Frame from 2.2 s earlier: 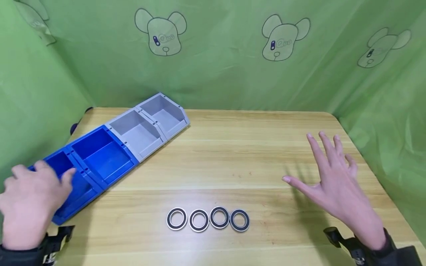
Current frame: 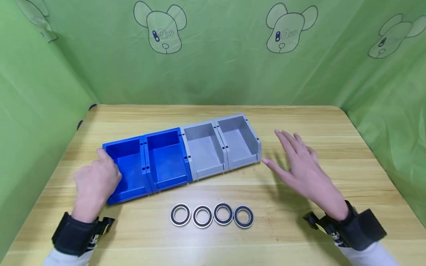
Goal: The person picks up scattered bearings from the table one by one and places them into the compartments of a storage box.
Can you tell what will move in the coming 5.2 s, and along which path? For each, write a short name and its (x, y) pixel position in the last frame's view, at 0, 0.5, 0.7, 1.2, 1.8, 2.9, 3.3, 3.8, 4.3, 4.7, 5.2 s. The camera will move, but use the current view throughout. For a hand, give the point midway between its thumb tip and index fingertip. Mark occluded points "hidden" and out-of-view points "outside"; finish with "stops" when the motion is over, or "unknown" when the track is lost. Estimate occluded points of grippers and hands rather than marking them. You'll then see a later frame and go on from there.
blue and gray four-compartment storage box: (186, 154) (202, 158) (207, 158) (215, 160) stops
black and silver ring bearing: (244, 216) (244, 216) (244, 216) (244, 216) (244, 216) (244, 216) (244, 216) (243, 215) (244, 214) (247, 212) (254, 203)
left hand: (108, 161) (126, 153) (133, 152) (144, 145) stops
right hand: (273, 145) (271, 140) (275, 140) (286, 146) (285, 147) (242, 191) (237, 218) (237, 216) (239, 215) (243, 212) (248, 202)

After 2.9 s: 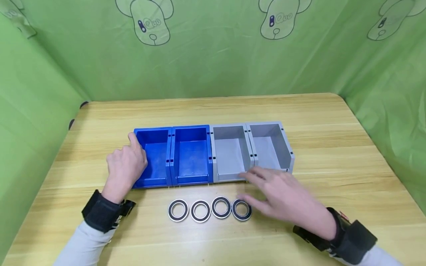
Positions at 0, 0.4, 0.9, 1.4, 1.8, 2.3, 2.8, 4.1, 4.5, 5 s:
black and silver ring bearing: (242, 210) (242, 210) (242, 210) (243, 209) (246, 206) (253, 197) (265, 178) (267, 143) (264, 144) (261, 145)
right hand: (240, 187) (235, 213) (236, 211) (238, 210) (241, 207) (246, 197) (257, 178) (262, 142) (258, 142) (257, 143)

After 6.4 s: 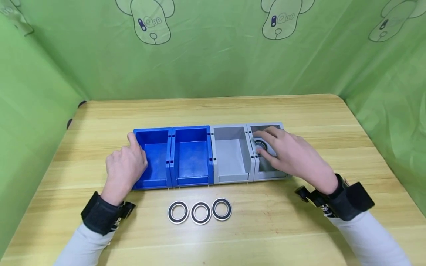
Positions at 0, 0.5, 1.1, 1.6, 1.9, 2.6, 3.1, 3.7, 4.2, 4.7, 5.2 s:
black and silver ring bearing: (222, 209) (222, 209) (221, 209) (221, 210) (223, 208) (226, 198) (231, 181) (236, 152) (233, 146) (229, 147) (227, 148)
right hand: (257, 142) (222, 189) (215, 213) (216, 213) (217, 210) (220, 200) (225, 184) (230, 154) (227, 147) (223, 149) (222, 149)

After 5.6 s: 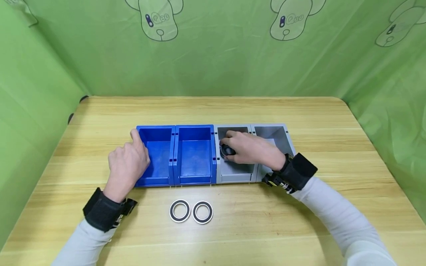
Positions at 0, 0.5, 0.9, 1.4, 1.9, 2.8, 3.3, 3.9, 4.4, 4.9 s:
left hand: (141, 143) (140, 143) (141, 143) (141, 143) (141, 143) (141, 144) (142, 144) (203, 193) (212, 218) (211, 218)
right hand: (225, 152) (226, 155) (230, 146) (274, 125) (285, 132) stops

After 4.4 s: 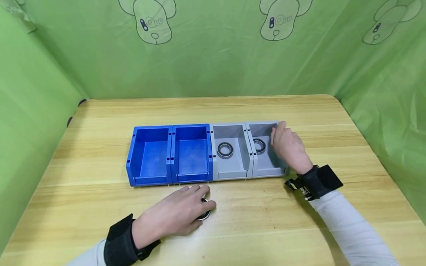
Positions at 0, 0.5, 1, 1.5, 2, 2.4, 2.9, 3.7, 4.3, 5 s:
black and silver ring bearing: (201, 209) (203, 207) (204, 206) (202, 195) (197, 168) (193, 155) (195, 148) (197, 151) stops
left hand: (210, 214) (208, 215) (205, 212) (209, 202) (199, 177) (198, 162) (200, 154) (202, 155) (202, 156) (196, 177)

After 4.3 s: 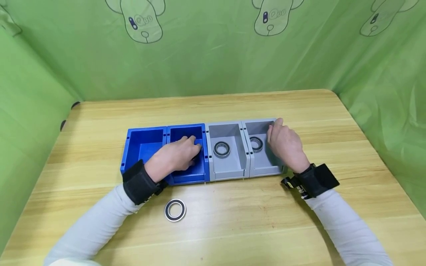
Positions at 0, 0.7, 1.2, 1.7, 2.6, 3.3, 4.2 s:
black and silver ring bearing: (175, 211) (175, 211) (175, 211) (177, 207) (176, 207) (163, 197) (148, 162)
left hand: (198, 156) (191, 179) (190, 209) (186, 213) (181, 211) (173, 201) (160, 164)

